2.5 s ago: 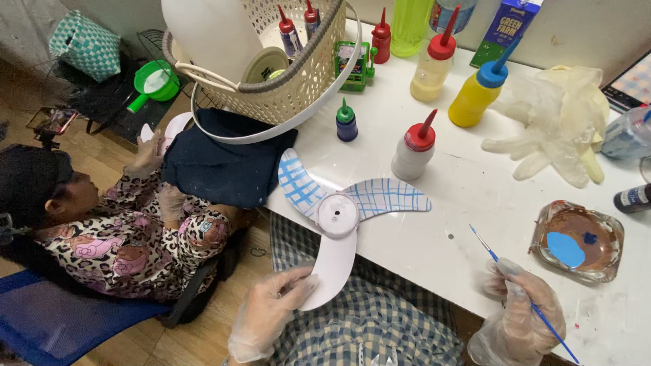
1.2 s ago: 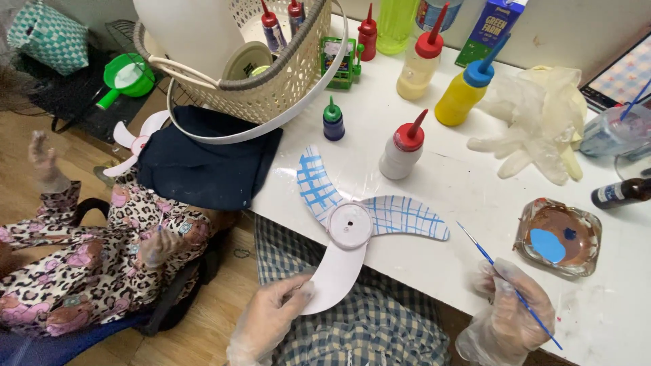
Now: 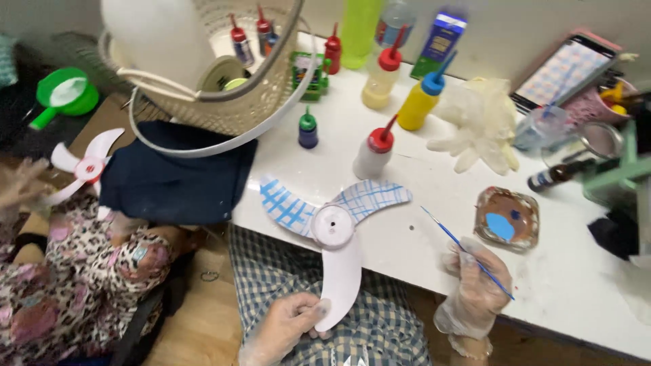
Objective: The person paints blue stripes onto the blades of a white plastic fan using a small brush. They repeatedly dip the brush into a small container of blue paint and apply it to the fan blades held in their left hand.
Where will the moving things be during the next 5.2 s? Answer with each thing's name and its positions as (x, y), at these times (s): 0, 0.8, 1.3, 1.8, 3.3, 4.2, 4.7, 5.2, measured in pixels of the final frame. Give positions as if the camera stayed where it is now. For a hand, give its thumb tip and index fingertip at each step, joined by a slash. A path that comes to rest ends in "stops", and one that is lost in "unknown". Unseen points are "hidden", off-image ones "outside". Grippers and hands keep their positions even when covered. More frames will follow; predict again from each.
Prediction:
white three-blade fan with blue stripes: (333, 226) (332, 226) (333, 231) (327, 232) (342, 237) (352, 249) stops
thin blue paintbrush: (468, 253) (481, 263) (550, 279) (574, 283) (582, 262) (582, 267) (573, 264) (562, 258)
left hand: (326, 304)/(330, 314) (333, 314)/(336, 320) (351, 317)/(349, 324) (344, 320)/(320, 344) (341, 321)/(314, 345) (337, 319)/(313, 345) stops
right hand: (465, 251)/(468, 244) (482, 259)/(489, 259) (545, 271)/(554, 276) (590, 285)/(582, 286) (577, 250)/(578, 243) (589, 262)/(586, 259) (562, 248)/(547, 244) (554, 245)/(553, 236)

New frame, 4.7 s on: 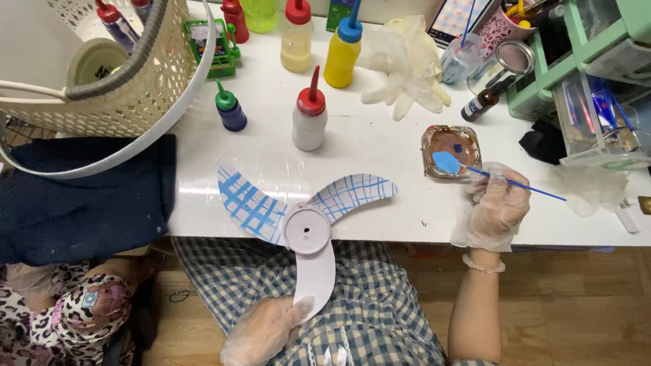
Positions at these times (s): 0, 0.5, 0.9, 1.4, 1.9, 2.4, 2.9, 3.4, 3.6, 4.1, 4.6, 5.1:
white three-blade fan with blue stripes: (307, 231) (310, 231) (309, 229) (306, 230) (315, 231) (323, 232) stops
thin blue paintbrush: (511, 182) (501, 180) (521, 183) (507, 179) (498, 205) (362, 258) (364, 265) (357, 269) (358, 269) (350, 275) (349, 267) (344, 266)
right hand: (499, 170)/(486, 170) (492, 170)/(490, 162) (505, 170)/(508, 172) (495, 169)/(484, 167) (479, 185)/(476, 183) (335, 249)/(335, 241) (341, 259)/(341, 249) (334, 262)/(333, 248) (334, 261)/(332, 247) (323, 263)/(322, 250) (324, 248)/(319, 245) (323, 247)/(315, 244)

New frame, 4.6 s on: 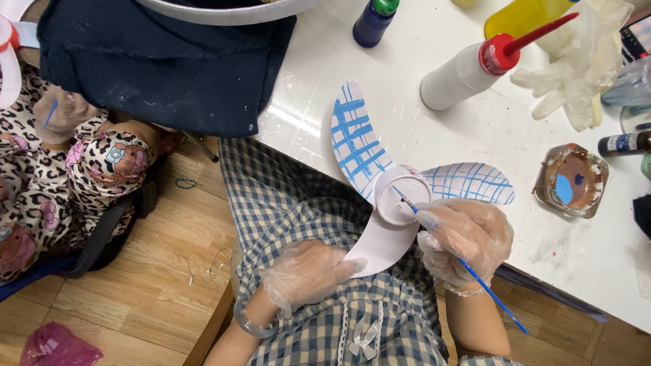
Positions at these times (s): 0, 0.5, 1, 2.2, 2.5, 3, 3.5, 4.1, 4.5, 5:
thin blue paintbrush: (460, 259) (456, 256) (457, 257) (485, 268) (481, 268) (510, 254) (469, 239) (460, 239) (456, 238) (455, 241)
right hand: (437, 227)/(428, 219) (436, 224)/(425, 216) (432, 232)/(430, 220) (452, 239)/(443, 224) (455, 244)/(444, 228) (470, 232)/(445, 229) (445, 220)/(427, 221) (434, 228)/(422, 221) (430, 221)/(417, 217) (422, 219)/(413, 212)

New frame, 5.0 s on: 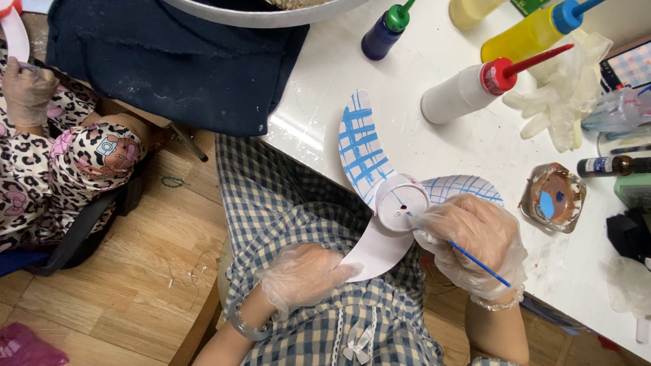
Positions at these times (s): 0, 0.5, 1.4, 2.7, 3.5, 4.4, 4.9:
white three-blade fan with blue stripes: (403, 206) (403, 206) (387, 198) (399, 202) stops
thin blue paintbrush: (458, 249) (483, 267) (607, 198) (509, 248) (483, 247) (481, 244) (478, 241)
left hand: (357, 265)/(319, 281) (358, 264)/(318, 279) (359, 261)/(328, 285) (344, 258)/(323, 272) (329, 242)/(297, 262) stops
right hand: (427, 227)/(418, 220) (447, 229)/(437, 221) (590, 195)/(582, 197) (470, 235)/(451, 229) (453, 240)/(434, 228) (447, 230)/(432, 224) (441, 225)/(427, 221)

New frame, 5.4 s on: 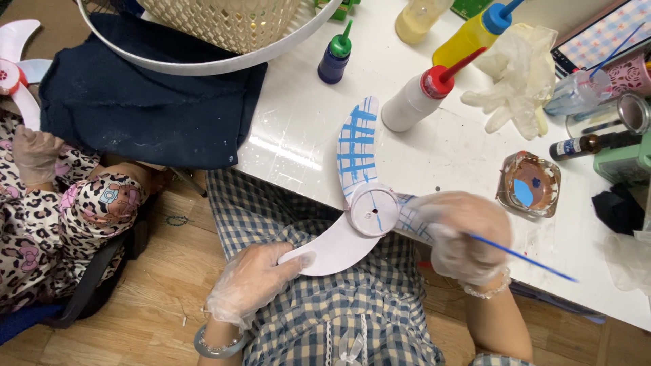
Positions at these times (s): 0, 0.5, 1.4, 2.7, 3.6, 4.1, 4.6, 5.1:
thin blue paintbrush: (488, 242) (609, 191) (554, 229) (445, 196) (447, 199) (606, 210) (594, 185) (550, 254)
left hand: (310, 254)/(281, 279) (305, 248)/(281, 274) (304, 255)/(272, 278) (289, 262)/(276, 273) (290, 263)/(278, 272) (297, 253)/(272, 275) (297, 249)/(277, 271) (297, 236)/(276, 260)
right hand: (449, 229)/(427, 226) (593, 185)/(582, 186) (512, 217)/(496, 217) (412, 198)/(398, 201) (411, 192)/(398, 199) (581, 187)/(557, 184) (576, 180)/(563, 184) (524, 254)/(492, 235)

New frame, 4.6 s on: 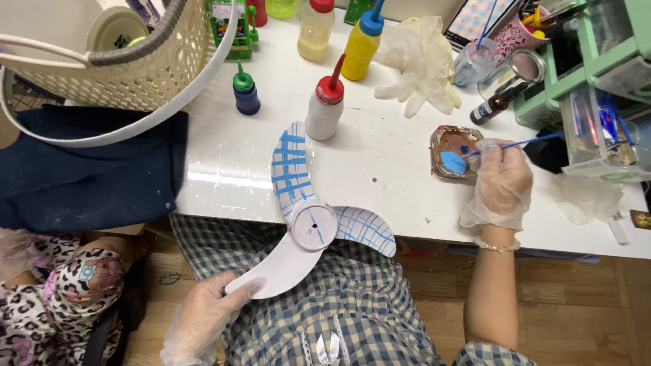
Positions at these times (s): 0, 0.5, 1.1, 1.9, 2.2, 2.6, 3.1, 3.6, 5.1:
thin blue paintbrush: (512, 144) (467, 220) (372, 234) (365, 234) (363, 234) (362, 232) (362, 231) (365, 228) (369, 228)
left hand: (259, 279)/(244, 305) (253, 267)/(238, 296) (234, 263)/(237, 276) (234, 267)/(237, 279) stops
right hand: (495, 144)/(488, 150) (445, 227)/(420, 217) (348, 237)/(346, 234) (336, 241)/(329, 236) (335, 241)/(329, 236) (333, 239)/(321, 236) (331, 236)/(321, 233) (334, 234)/(326, 228) (336, 230)/(329, 230)

